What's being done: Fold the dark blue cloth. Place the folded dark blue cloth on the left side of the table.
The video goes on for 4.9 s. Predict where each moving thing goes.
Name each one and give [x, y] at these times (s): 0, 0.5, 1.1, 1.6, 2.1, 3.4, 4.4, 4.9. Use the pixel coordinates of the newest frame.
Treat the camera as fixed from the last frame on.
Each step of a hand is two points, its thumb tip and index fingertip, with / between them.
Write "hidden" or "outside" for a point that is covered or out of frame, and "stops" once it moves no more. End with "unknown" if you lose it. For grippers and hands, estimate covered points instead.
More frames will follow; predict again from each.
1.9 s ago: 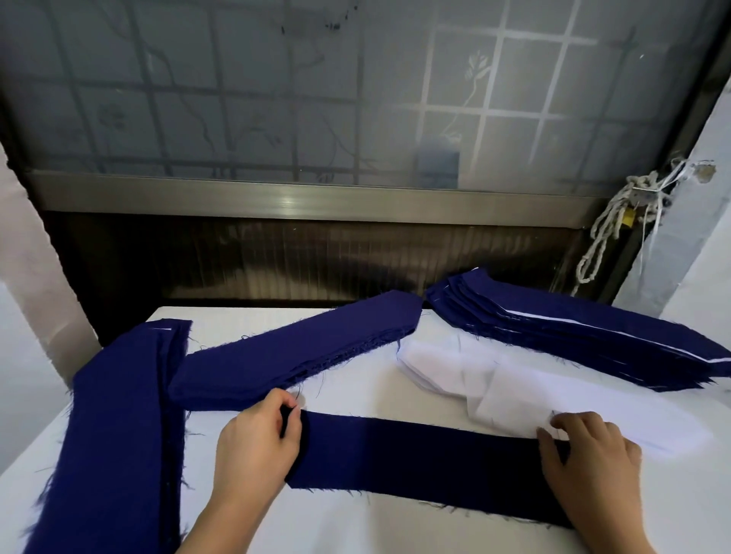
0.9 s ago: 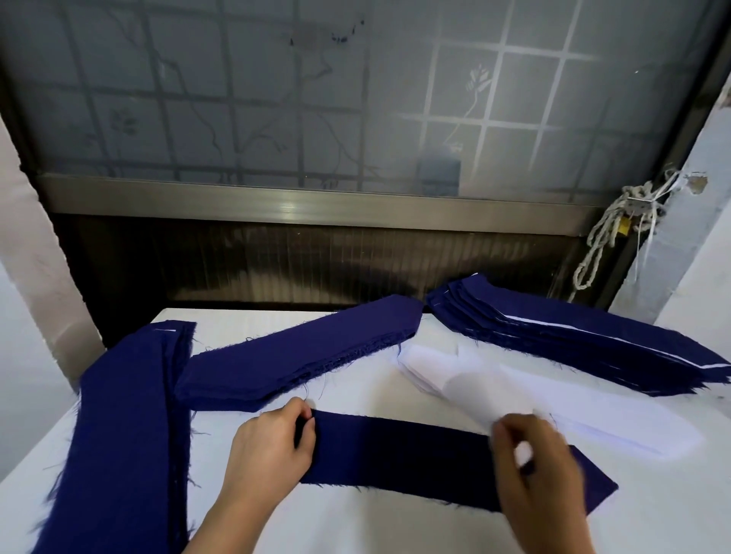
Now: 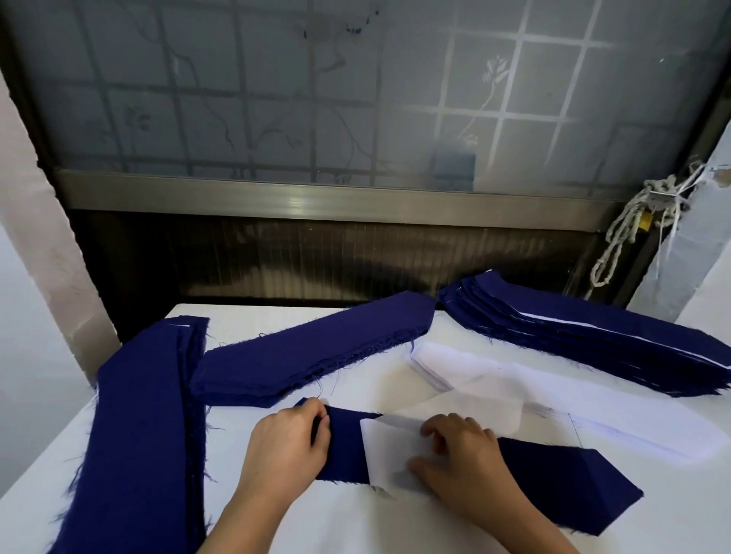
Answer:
white cloth strip: [428, 428] [418, 438] [434, 429] [382, 440] [446, 448] [465, 465] [452, 465] [452, 465]
left hand: [323, 416]/[324, 424] [327, 411]/[328, 419] [314, 424]/[328, 413] [284, 385]/[290, 420] [302, 387]/[311, 404] [303, 412]/[300, 430] [323, 410]/[321, 412] [322, 412]/[322, 414]
right hand: [408, 455]/[416, 428] [420, 440]/[422, 428] [367, 414]/[359, 373] [400, 445]/[401, 452] [527, 448]/[533, 458] [614, 486]/[617, 460] [460, 362]/[456, 352] [479, 359]/[480, 367]

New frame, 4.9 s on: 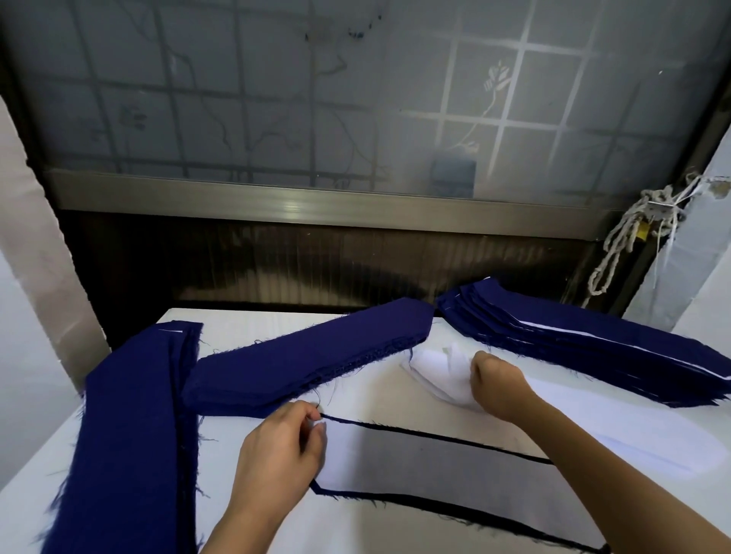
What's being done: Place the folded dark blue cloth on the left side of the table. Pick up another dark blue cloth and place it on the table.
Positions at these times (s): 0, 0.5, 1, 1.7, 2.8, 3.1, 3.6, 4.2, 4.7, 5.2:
white cloth strip: [554, 400] [565, 404] [556, 403] [512, 436] [447, 447] [451, 452] [451, 467] [453, 472] [441, 468] [441, 468]
left hand: [320, 423]/[319, 426] [319, 420]/[321, 407] [320, 420]/[320, 410] [323, 409]/[332, 434] [308, 412]/[299, 443] [310, 418]/[292, 445] [304, 420]/[304, 418] [295, 430]/[288, 423] [225, 372]/[209, 374] [226, 389]/[219, 394]
right hand: [478, 368]/[480, 376] [468, 372]/[470, 368] [478, 375]/[479, 380] [421, 390]/[418, 400] [526, 468]/[508, 435] [588, 497]/[577, 457] [613, 516]/[607, 475] [618, 518]/[618, 474] [607, 499]/[608, 476] [594, 477]/[594, 458]

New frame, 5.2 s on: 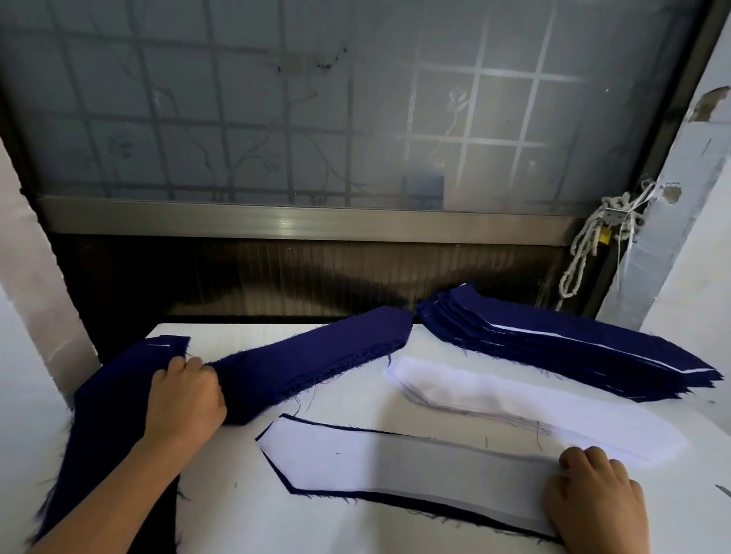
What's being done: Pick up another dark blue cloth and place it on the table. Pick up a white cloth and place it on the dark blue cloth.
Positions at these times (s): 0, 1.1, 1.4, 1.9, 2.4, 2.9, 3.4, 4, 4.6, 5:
dark blue cloth strip: [297, 358] [371, 383] [395, 377] [313, 355] [320, 362] [318, 362] [317, 363] [319, 364] [327, 365] [334, 367]
left hand: [209, 398]/[201, 402] [362, 462]/[370, 462] [367, 454]/[374, 430] [202, 363]/[198, 359] [216, 377]/[217, 386] [210, 376]/[212, 379] [217, 378]/[211, 387] [206, 378]/[206, 377] [246, 397]/[237, 397] [253, 395]/[256, 379]
right hand: [554, 468]/[555, 450] [475, 478]/[479, 435] [382, 461]/[372, 438] [429, 461]/[427, 435] [416, 486]/[419, 456] [418, 479]/[419, 459] [419, 482]/[420, 461] [417, 485]/[421, 465] stops

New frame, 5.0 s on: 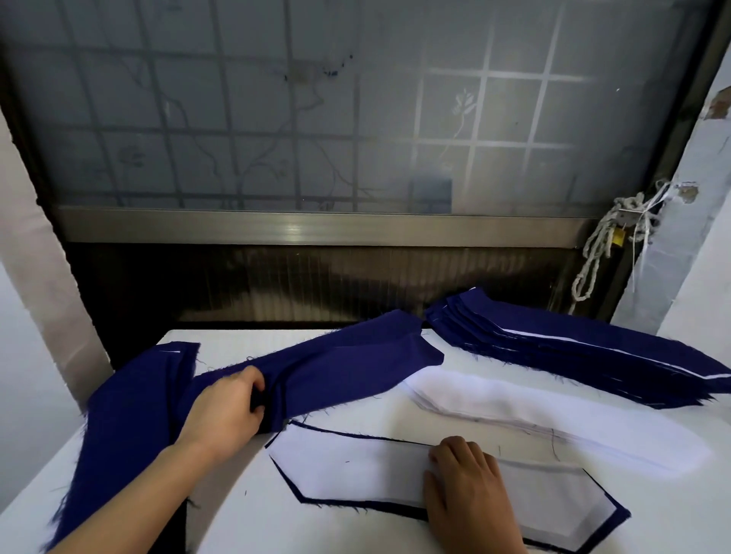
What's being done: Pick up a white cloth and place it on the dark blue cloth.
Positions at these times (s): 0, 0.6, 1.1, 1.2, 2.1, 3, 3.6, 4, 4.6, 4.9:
dark blue cloth strip: [343, 374] [377, 411] [411, 452] [405, 440] [438, 476] [442, 486] [440, 485] [415, 483] hidden hidden
left hand: [262, 401]/[265, 385] [372, 486]/[375, 495] [304, 413]/[312, 407] [286, 403]/[292, 394] [298, 423]/[290, 435] [291, 422]/[283, 430] [308, 431]/[285, 451] [270, 429]/[264, 428] unknown
right hand: [431, 494]/[435, 476] [399, 467]/[386, 431] [476, 447]/[459, 439] [506, 437]/[492, 433] [584, 474]/[596, 458] [598, 503]/[595, 469] [550, 472]/[577, 487] [543, 509]/[535, 474] unknown

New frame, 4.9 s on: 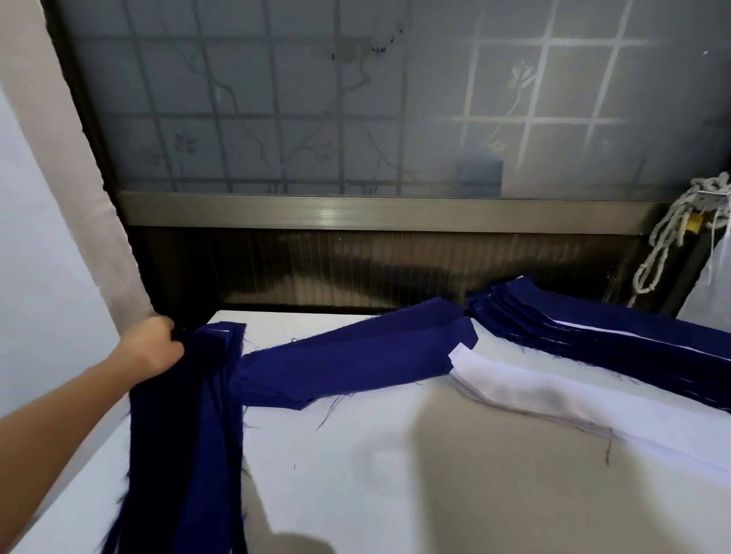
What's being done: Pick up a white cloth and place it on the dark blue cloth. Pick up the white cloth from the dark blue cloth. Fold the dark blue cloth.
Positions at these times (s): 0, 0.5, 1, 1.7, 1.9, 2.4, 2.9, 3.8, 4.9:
dark blue cloth strip: [354, 362] [354, 362] [354, 362] [361, 362] [362, 361] [412, 396] [467, 439] [491, 473] [490, 471]

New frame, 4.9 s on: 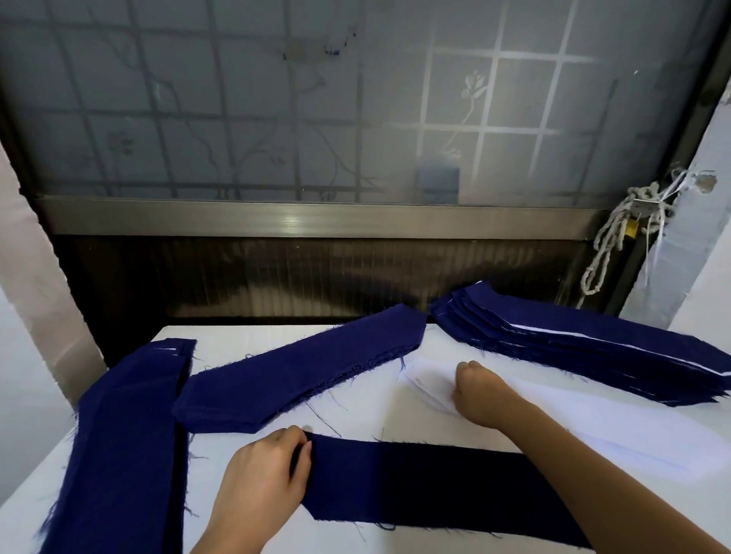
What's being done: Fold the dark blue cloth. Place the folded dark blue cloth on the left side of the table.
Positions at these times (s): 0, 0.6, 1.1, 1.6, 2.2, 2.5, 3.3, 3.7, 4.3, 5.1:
dark blue cloth strip: [451, 485] [452, 526] stops
white cloth strip: [557, 407] [558, 408] [553, 412] [463, 472] [441, 472] [447, 469] [443, 476] [446, 482] stops
left hand: [305, 445]/[304, 452] [306, 445]/[307, 450] [308, 435]/[309, 453] [310, 456]/[289, 476] [299, 433]/[303, 441] [298, 434]/[304, 442] [291, 429]/[297, 436] [292, 439]/[291, 453] [315, 453]/[297, 471] [315, 455]/[298, 467]
right hand: [460, 386]/[461, 382] [476, 379]/[477, 388] [443, 396]/[444, 405] [342, 467]/[340, 450] [487, 456]/[464, 422] [596, 483]/[579, 452] [615, 509]/[610, 469] [614, 527]/[611, 489] [526, 422]/[517, 406] [458, 389]/[453, 379]

